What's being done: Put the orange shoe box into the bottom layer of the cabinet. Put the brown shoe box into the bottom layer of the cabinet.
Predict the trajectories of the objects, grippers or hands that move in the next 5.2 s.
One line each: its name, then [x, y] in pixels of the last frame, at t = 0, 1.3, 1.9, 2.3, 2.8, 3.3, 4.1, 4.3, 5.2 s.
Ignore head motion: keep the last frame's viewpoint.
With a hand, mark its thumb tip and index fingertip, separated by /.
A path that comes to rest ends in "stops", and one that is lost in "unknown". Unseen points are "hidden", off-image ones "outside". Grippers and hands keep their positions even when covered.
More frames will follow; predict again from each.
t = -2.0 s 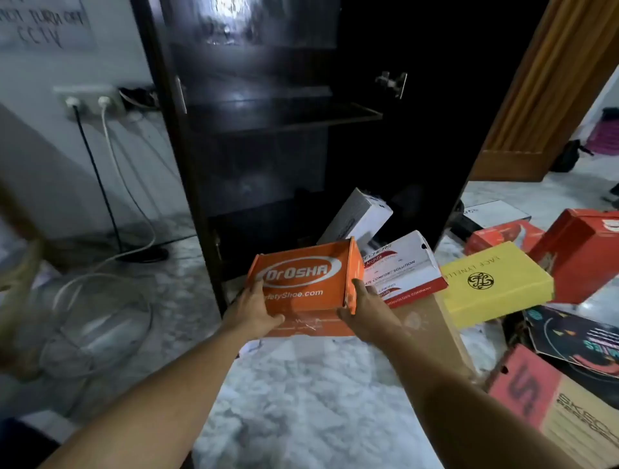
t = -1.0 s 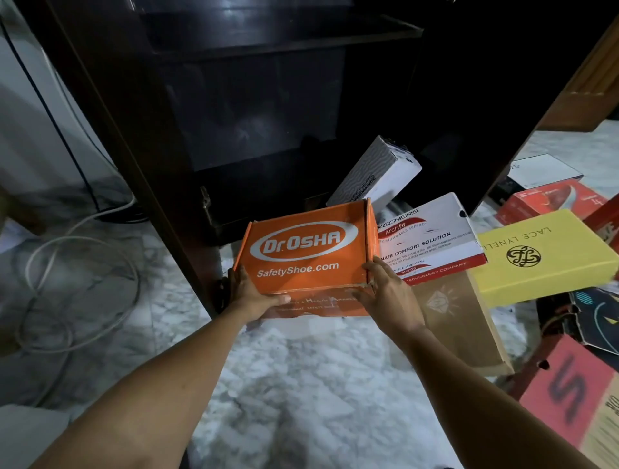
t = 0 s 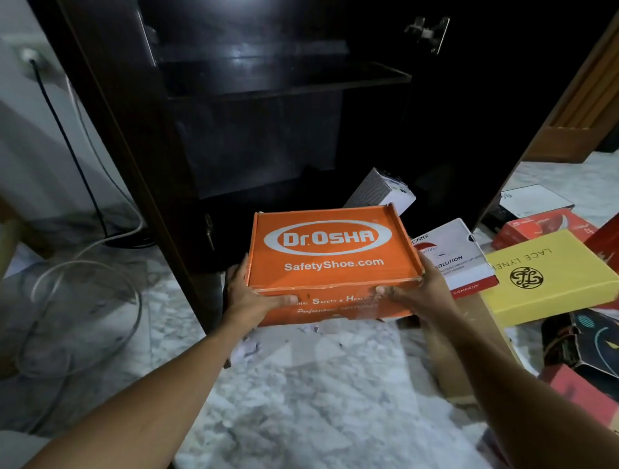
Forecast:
orange Dr.Osha shoe box: [334, 263] [287, 190] [275, 182] [269, 176] [267, 168] hidden hidden hidden hidden
brown and red Skechers shoe box: [583, 398] [583, 398] [583, 398] [583, 398] [583, 398] [583, 398] [583, 398] [583, 398] outside
left hand: [301, 302]/[260, 253] [257, 226]/[218, 225] [253, 228]/[218, 218] [248, 223]/[215, 211] [245, 215]/[209, 205] [301, 205]/[284, 205] outside/[600, 290] outside outside/[550, 414]
right hand: [381, 297]/[395, 254] [302, 221]/[325, 199] [295, 207]/[318, 190] [284, 203]/[309, 179] [284, 204]/[297, 184] [345, 199]/[362, 172] outside outside outside

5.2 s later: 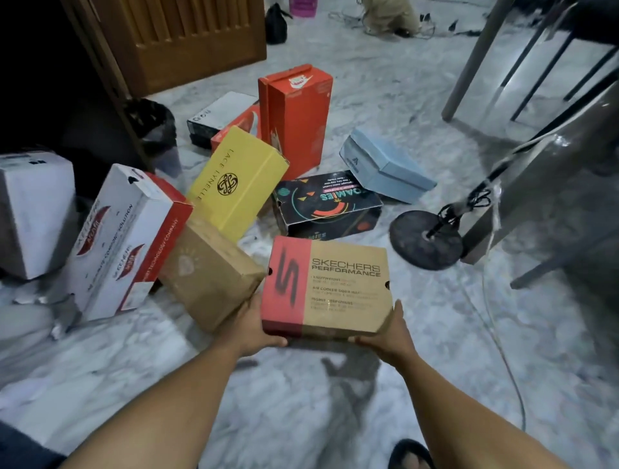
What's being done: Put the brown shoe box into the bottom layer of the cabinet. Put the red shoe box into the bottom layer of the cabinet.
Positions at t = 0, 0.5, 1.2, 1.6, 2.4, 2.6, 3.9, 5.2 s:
brown and red Skechers shoe box: [327, 288] [334, 288] [67, 203] outside outside outside outside outside
left hand: [291, 344]/[270, 283] [305, 333]/[276, 278] [115, 271]/[29, 167] outside outside outside outside [132, 56]/outside
right hand: [353, 342]/[387, 305] [360, 345]/[379, 305] [258, 243]/[293, 165] outside outside outside outside [352, 119]/[385, 50]

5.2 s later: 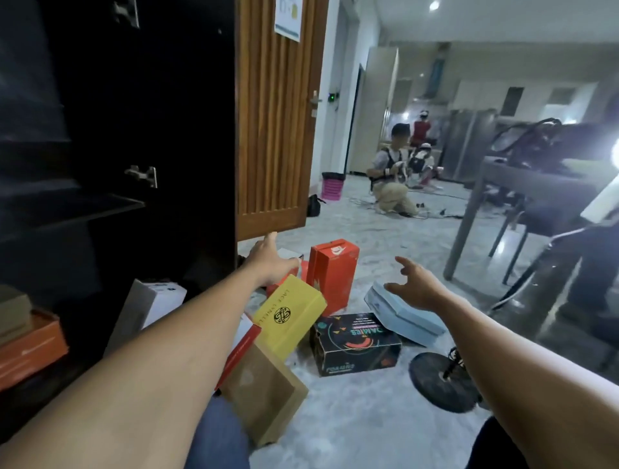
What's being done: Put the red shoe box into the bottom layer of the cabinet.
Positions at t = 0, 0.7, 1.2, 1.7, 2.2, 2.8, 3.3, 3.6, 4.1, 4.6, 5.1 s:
red Nike shoe box: [332, 274] [332, 274] [341, 259] [340, 261] [347, 266] [372, 275] [377, 318] [379, 322] [389, 322] [383, 329] [369, 305]
left hand: [299, 257]/[274, 230] [329, 267]/[313, 253] [333, 253]/[316, 248] [332, 247]/[309, 243] [333, 244]/[323, 253] [355, 268]/[340, 264] [371, 351]/[356, 339] [381, 371]/[370, 357] [358, 324]/[337, 295] [341, 348]/[336, 321] [335, 323]/[314, 292]
right hand: [385, 286]/[397, 257] [362, 272]/[370, 254] [353, 253]/[362, 246] [341, 247]/[354, 238] [351, 244]/[360, 255] [386, 257]/[396, 269] [403, 342]/[415, 349] [416, 350]/[429, 352] [389, 367]/[426, 360] [395, 373]/[431, 363] [393, 343]/[418, 319]

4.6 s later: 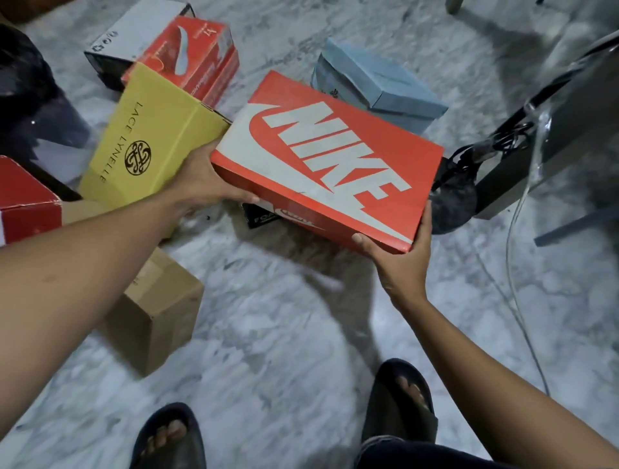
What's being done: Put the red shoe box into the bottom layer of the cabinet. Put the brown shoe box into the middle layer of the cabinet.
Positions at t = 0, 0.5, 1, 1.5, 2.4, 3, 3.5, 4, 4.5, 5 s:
red Nike shoe box: [327, 162] [267, 116] hidden hidden outside outside outside outside stops
left hand: [258, 202]/[244, 147] [168, 198]/[104, 102] unknown
right hand: [355, 235]/[424, 197] [344, 213]/[414, 125] unknown

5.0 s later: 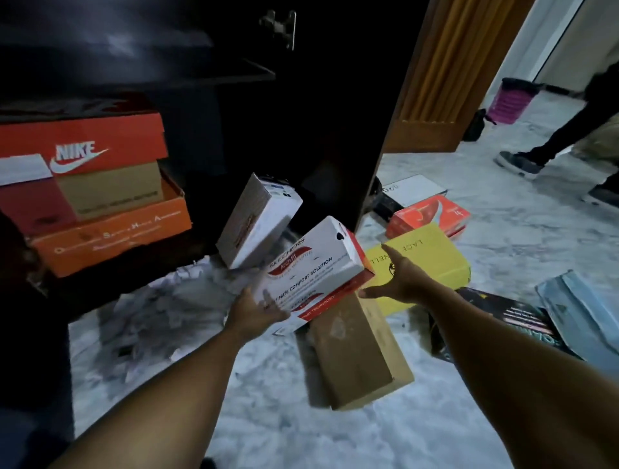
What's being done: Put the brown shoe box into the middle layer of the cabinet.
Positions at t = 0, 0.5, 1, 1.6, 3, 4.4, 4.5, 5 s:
plain brown shoe box: [358, 348] [358, 348] [367, 352] [388, 360] [286, 121] [210, 21] [211, 22] [206, 16]
left hand: [289, 315]/[271, 293] [314, 339]/[276, 322] [359, 337]/[334, 301] [343, 364]/[325, 320] [239, 163]/[165, 58] [226, 62]/[191, 34] [223, 60]/[190, 36] [220, 62]/[191, 35]
right hand: [357, 296]/[385, 246] [353, 348]/[392, 305] [391, 371]/[403, 350] [411, 388]/[447, 383] [330, 192]/[392, 137] [236, 73]/[246, 40] [234, 76]/[241, 41] [244, 72]/[247, 50]

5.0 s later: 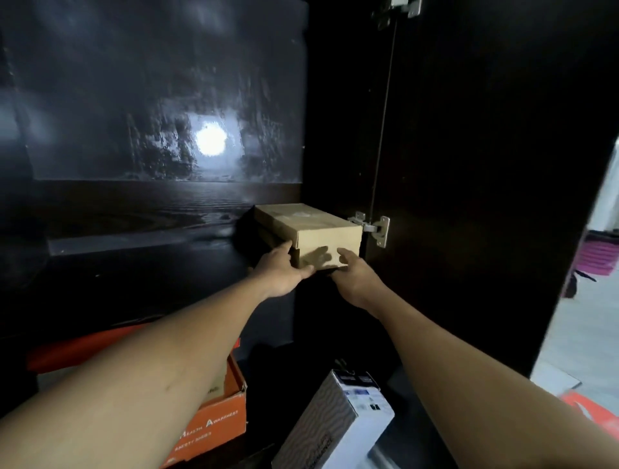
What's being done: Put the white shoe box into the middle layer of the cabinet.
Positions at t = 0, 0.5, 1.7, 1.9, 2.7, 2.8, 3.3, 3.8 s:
plain brown shoe box: [308, 233] [321, 253] stops
white and red Skechers Arch Fit shoe box: outside outside outside outside [380, 222] [370, 219] [344, 202] [327, 196]
left hand: [312, 265]/[287, 240] outside/[294, 419] outside outside/[283, 429] [324, 214]/[286, 188] [321, 215]/[288, 189] [358, 213]/[305, 186] [337, 222]/[311, 208]
right hand: [337, 275]/[339, 251] outside/[437, 444] outside outside [417, 259]/[485, 217] [405, 254]/[464, 214] [397, 216]/[400, 205] [351, 227]/[370, 209]

